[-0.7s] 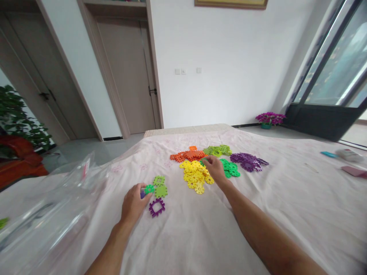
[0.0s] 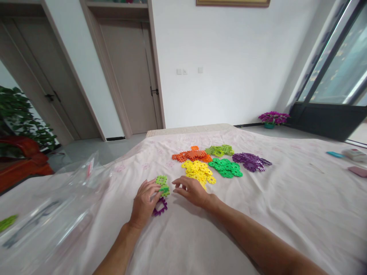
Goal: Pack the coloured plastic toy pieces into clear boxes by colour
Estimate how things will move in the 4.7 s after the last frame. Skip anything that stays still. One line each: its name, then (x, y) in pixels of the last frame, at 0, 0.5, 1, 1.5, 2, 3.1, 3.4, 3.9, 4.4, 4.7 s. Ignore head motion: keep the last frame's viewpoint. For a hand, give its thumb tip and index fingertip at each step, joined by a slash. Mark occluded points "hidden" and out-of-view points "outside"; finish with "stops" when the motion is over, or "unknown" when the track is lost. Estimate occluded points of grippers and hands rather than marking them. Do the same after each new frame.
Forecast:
green snowflake disc: (164, 189) (186, 173) hidden hidden hidden hidden hidden hidden hidden hidden
purple open square piece: (160, 207) (160, 207) (160, 207) (158, 208) (177, 180) hidden hidden hidden hidden hidden
dark purple solid square piece: (148, 196) (148, 196) (148, 196) (148, 196) (148, 196) (149, 197) (151, 197) (176, 193) (222, 156) (241, 156)
left hand: (161, 192)/(162, 191) (154, 189)/(156, 188) (147, 190)/(150, 186) (147, 186)/(148, 179) (145, 188)/(147, 183) (151, 202)/(152, 190) (151, 203)/(153, 186) (170, 201)/(169, 183) (147, 192)/(150, 187) (148, 193)/(151, 189)
right hand: (175, 189)/(173, 185) (188, 173)/(185, 171) (221, 159)/(219, 154) (165, 216)/(159, 206) (182, 180)/(178, 179) unknown

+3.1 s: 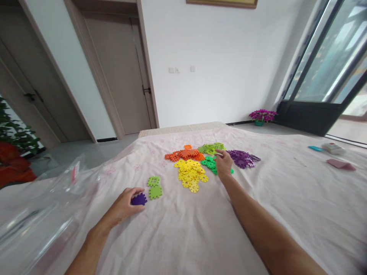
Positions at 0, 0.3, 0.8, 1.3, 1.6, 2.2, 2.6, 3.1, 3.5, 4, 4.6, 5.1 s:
dark purple solid square piece: (139, 199) (141, 199) (166, 194) (213, 153) (231, 153) (228, 155) stops
lime green solid square piece: (155, 192) (155, 192) (155, 192) (155, 192) (155, 192) (155, 192) (162, 197) (174, 179) hidden hidden hidden hidden
lime green perforated square piece: (153, 182) (153, 182) (153, 182) (153, 182) (153, 182) (153, 182) (153, 182) (153, 182) (153, 182) (153, 182) (154, 182) (165, 178)
left hand: (142, 204)/(143, 192) (143, 205)/(144, 187) (161, 202)/(161, 183) (139, 194)/(141, 188) (139, 195)/(143, 190) (150, 198)/(152, 188) (156, 201)/(159, 191) (153, 199)/(157, 192) (152, 199)/(157, 192) (147, 195)/(151, 190) stops

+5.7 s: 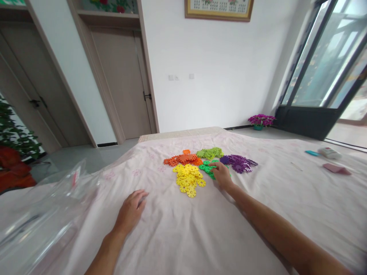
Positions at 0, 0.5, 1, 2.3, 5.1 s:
pile of orange pieces: (183, 160) (183, 160) (183, 160) (179, 158) (175, 158)
right hand: (214, 170)/(209, 165) (213, 181)/(206, 180) (226, 162)/(220, 158) (192, 164)/(194, 159) (177, 171)/(176, 173)

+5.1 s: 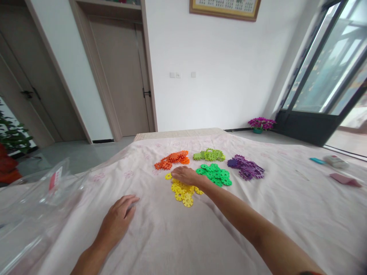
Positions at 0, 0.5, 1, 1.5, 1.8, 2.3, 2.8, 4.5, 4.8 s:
left hand: (133, 206)/(138, 200) (133, 206)/(139, 200) (133, 206)/(138, 200) (133, 207)/(139, 200) (133, 207)/(138, 200) (132, 207)/(138, 201) (129, 207)/(135, 201) (131, 208)/(128, 194) (131, 209)/(131, 195)
right hand: (173, 175)/(172, 177) (181, 173)/(178, 174) (191, 167)/(186, 167) (189, 171)/(184, 169) (212, 165)/(210, 161) (222, 166)/(218, 169) (228, 171)/(223, 172) unknown

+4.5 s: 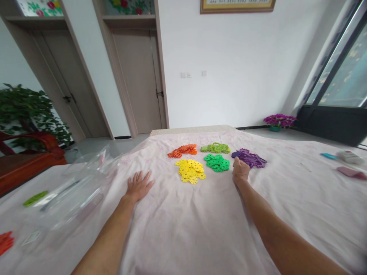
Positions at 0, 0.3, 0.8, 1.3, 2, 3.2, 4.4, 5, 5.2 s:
clear box lid with white label: hidden hidden hidden hidden hidden (173, 168) (173, 168) (195, 149) (196, 150)
left hand: (152, 182)/(149, 173) (152, 182)/(151, 174) (116, 156)/(119, 151) (77, 172)/(79, 168) unknown

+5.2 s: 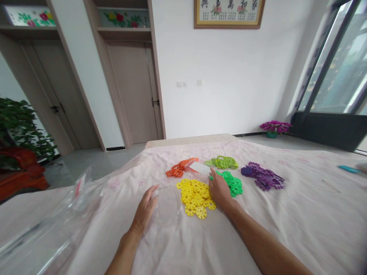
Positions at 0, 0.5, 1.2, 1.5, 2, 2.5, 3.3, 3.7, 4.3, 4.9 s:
yellow snowflake disc: hidden hidden (189, 190) (178, 194) (164, 205) stops
small bunch of yellow discs: hidden hidden hidden hidden hidden (187, 189) (172, 206) stops
right hand: (212, 181)/(210, 168) (191, 192)/(191, 184) (188, 191)/(188, 191) (183, 194)/(178, 190) (186, 194)/(188, 184) (187, 194)/(186, 189) (196, 184)/(190, 181) (196, 191)/(197, 183) (195, 191)/(198, 187) (198, 179)/(197, 184)

